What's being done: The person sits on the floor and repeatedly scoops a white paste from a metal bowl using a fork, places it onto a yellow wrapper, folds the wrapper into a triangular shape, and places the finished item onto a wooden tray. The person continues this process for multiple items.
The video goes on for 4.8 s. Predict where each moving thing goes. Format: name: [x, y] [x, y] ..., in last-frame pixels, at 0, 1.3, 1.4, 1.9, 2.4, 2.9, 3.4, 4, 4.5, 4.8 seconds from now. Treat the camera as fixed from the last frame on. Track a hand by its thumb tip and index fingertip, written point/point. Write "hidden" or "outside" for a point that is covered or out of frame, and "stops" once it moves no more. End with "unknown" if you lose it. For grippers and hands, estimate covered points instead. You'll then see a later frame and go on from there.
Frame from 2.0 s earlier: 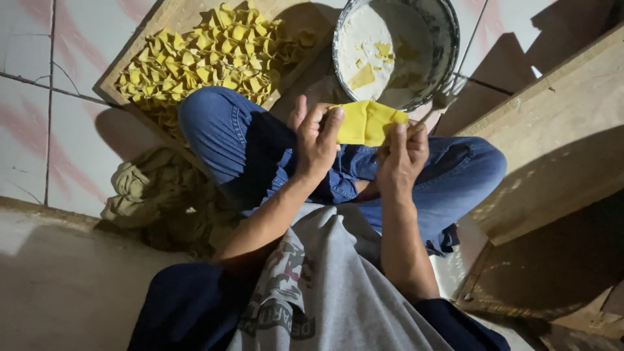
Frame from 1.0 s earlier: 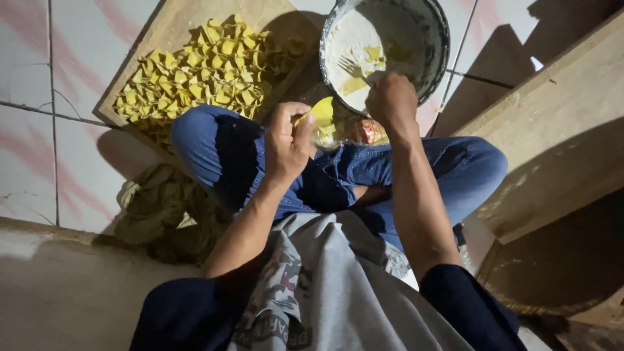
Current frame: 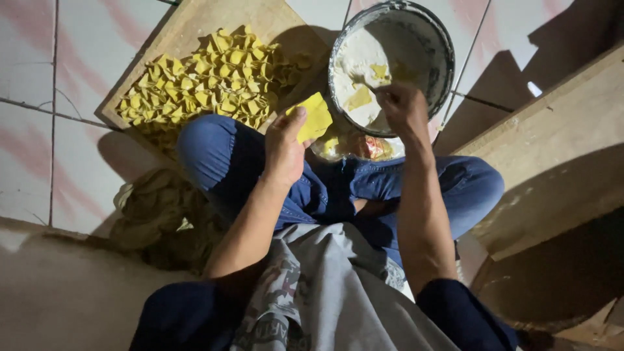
metal fork: [369, 86] [358, 142] [357, 142] [352, 148] [342, 162] [352, 152] [365, 165] [388, 172] [424, 142] [429, 150]
yellow wrapper: [312, 117] [335, 141] [333, 142] [324, 131] [329, 126] [329, 133] [329, 132] [347, 147] [359, 160] [366, 160]
left hand: [304, 103]/[308, 104] [336, 123]/[338, 124] [328, 124]/[327, 127] [310, 113]/[315, 115] [310, 113]/[314, 115] [319, 120]/[317, 120] [310, 112]/[316, 118] [333, 131]/[294, 118] [341, 162]/[346, 133] [359, 173]/[358, 157]
right hand: [379, 94]/[372, 90] [399, 154]/[390, 152] [398, 152]/[389, 150] [381, 169]/[372, 160] [365, 180]/[356, 171] [377, 178]/[371, 171] [392, 184]/[389, 177] [369, 161]/[372, 159] [379, 159]/[389, 149] [384, 161]/[392, 155]

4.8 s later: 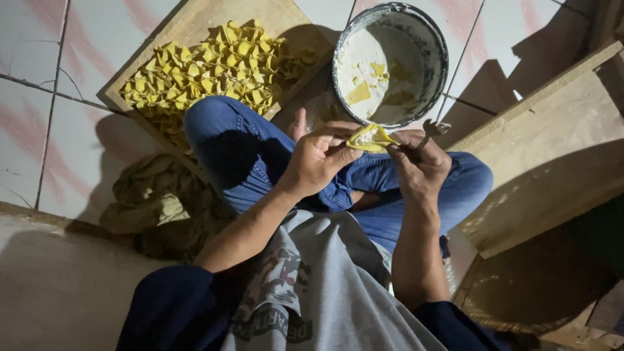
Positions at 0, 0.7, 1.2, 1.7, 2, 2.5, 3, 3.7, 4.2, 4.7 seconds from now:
metal fork: [429, 133] [404, 143] [409, 125] [405, 122] [402, 124] [391, 124] [394, 108] [406, 113] [391, 109] [380, 95]
yellow wrapper: [371, 139] [374, 144] [374, 144] [372, 144] [370, 145] [365, 156] [332, 118] [239, 1] [249, 17] hidden
left hand: [365, 149]/[364, 134] [372, 151]/[374, 145] [365, 152]/[369, 144] [363, 143]/[364, 136] [361, 149]/[365, 142] [360, 150]/[379, 139] [332, 124]/[332, 110] [236, 1]/outside [235, 23]/[243, 22] [237, 33]/[248, 32]
right hand: [387, 143]/[394, 138] [373, 146]/[389, 159] [384, 146]/[396, 124] [374, 141]/[372, 136] [368, 144]/[369, 139] [363, 151]/[364, 151] [373, 133]/[371, 125] [389, 128]/[392, 123] [378, 126]/[378, 119] [374, 117]/[370, 115]

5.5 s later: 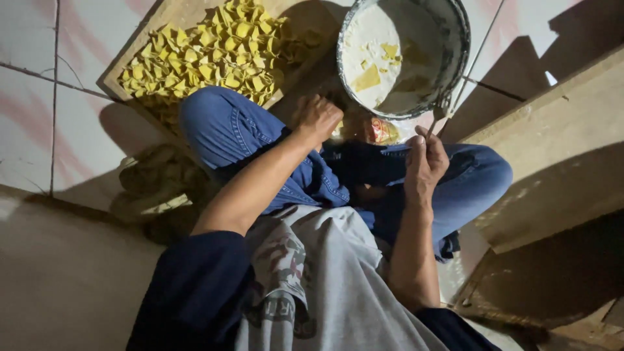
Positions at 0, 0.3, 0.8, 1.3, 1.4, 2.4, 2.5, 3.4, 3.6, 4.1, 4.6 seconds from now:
metal fork: [437, 117] [434, 114] [414, 116] [399, 117] [404, 119] [400, 113] [405, 114] [401, 91] [374, 82] [359, 62] [366, 60]
yellow wrapper: hidden [336, 126] [350, 120] [358, 137] [357, 138] [361, 125] [357, 127] [330, 109] [329, 116] [327, 119] [327, 113]
left hand: [332, 116]/[330, 120] [334, 112]/[331, 119] [344, 122]/[338, 116] [354, 126]/[353, 121] [343, 116]/[353, 117] [353, 144]/[358, 131] [360, 145]/[355, 131] [336, 118]/[328, 114] [331, 125]/[328, 116] [327, 121]/[323, 120] [321, 103]/[322, 101]
right hand: [420, 136]/[417, 128] [419, 137]/[416, 129] [393, 136]/[389, 132] [371, 139]/[369, 133] [373, 138]/[373, 131] [366, 136]/[366, 139] [367, 139]/[368, 141] [398, 121]/[395, 113] [391, 101]/[384, 95] [379, 72]/[370, 72] [378, 75]/[372, 71]

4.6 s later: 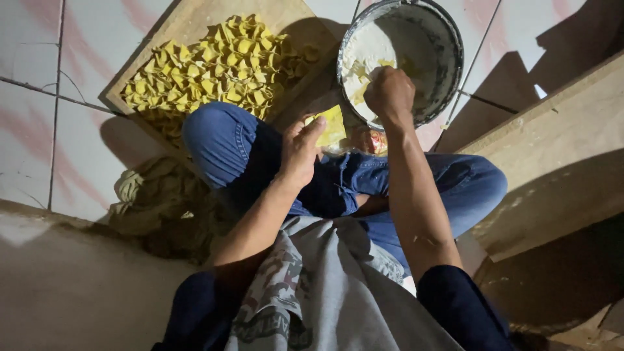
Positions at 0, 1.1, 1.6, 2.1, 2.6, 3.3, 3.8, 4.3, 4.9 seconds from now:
metal fork: [365, 74] [355, 122] [356, 132] [377, 141] [352, 150] [388, 116] [399, 116] [433, 127] [428, 127]
yellow wrapper: [329, 126] [333, 110] [341, 123] [327, 119] [336, 121] [342, 123] [356, 143] [373, 147] [372, 155]
left hand: [323, 116]/[324, 115] [313, 93]/[328, 91] [333, 107]/[327, 113] [316, 101]/[324, 107] [319, 104]/[320, 111] [329, 104]/[322, 109] [345, 128]/[320, 110] [359, 158]/[360, 138] [365, 163]/[366, 157]
right hand: [377, 88]/[371, 84] [380, 150]/[375, 145] [392, 156]/[382, 151] [402, 164]/[393, 156] [379, 170]/[370, 162] [395, 152]/[395, 142] [368, 149]/[375, 143] [390, 153]/[397, 141] [379, 157]/[394, 137]

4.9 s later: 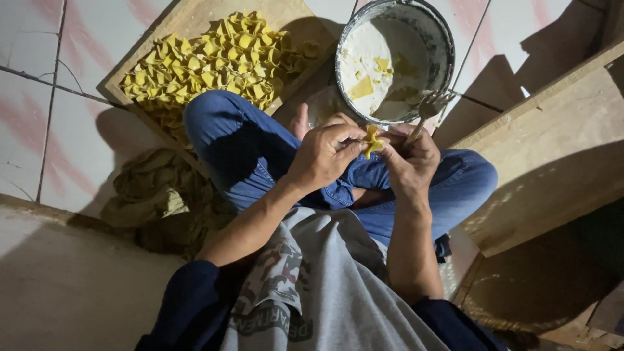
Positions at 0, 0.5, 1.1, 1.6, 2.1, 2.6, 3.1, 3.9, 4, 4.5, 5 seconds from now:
metal fork: [425, 115] [414, 118] [401, 107] [392, 110] [396, 83] [391, 92] [397, 95] [424, 104] [424, 105] [400, 102] [404, 106]
yellow wrapper: [372, 140] [371, 141] [368, 139] [361, 147] [304, 64] [306, 29] hidden hidden hidden hidden hidden
left hand: [367, 144]/[368, 138] [362, 144]/[363, 142] [358, 140]/[367, 119] [353, 151]/[363, 148] [301, 65]/[304, 74] [295, 29]/[301, 23] [294, 52]/[303, 49] [337, 130]/[339, 129] [340, 126]/[338, 124] [327, 120]/[327, 116] [325, 122]/[325, 129]
right hand: [378, 145]/[392, 126] [376, 142]/[390, 118] [374, 139]/[372, 134] [365, 140]/[364, 134] [378, 111]/[377, 108] [376, 114]/[376, 113] [383, 117]/[382, 114] [401, 126]/[402, 123] [400, 126]/[401, 122] [379, 127]/[379, 124] [386, 131]/[384, 126]

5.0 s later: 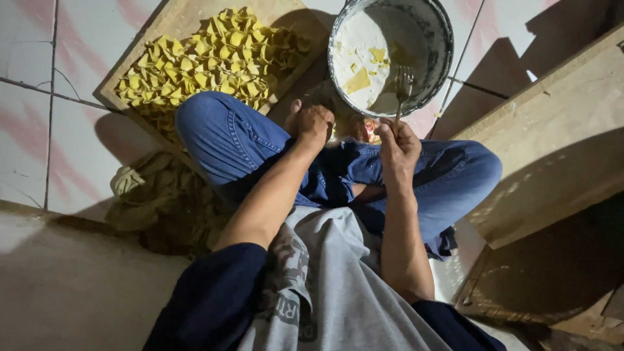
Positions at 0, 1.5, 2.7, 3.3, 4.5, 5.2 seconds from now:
metal fork: [401, 98] [377, 98] [411, 100] [404, 98] [406, 101] [357, 108]
yellow wrapper: hidden [343, 127] [379, 127] [377, 129] [377, 132] [339, 128]
left hand: [324, 116]/[324, 124] [345, 121]/[336, 113] [319, 105]/[320, 104] [322, 114]/[325, 108] [308, 90]/[331, 100] [339, 105]/[313, 99]
right hand: [382, 124]/[381, 120] [353, 127]/[357, 119] [385, 125]/[388, 130] [381, 128]/[383, 134] [381, 129]/[383, 135] [348, 131]/[354, 126]

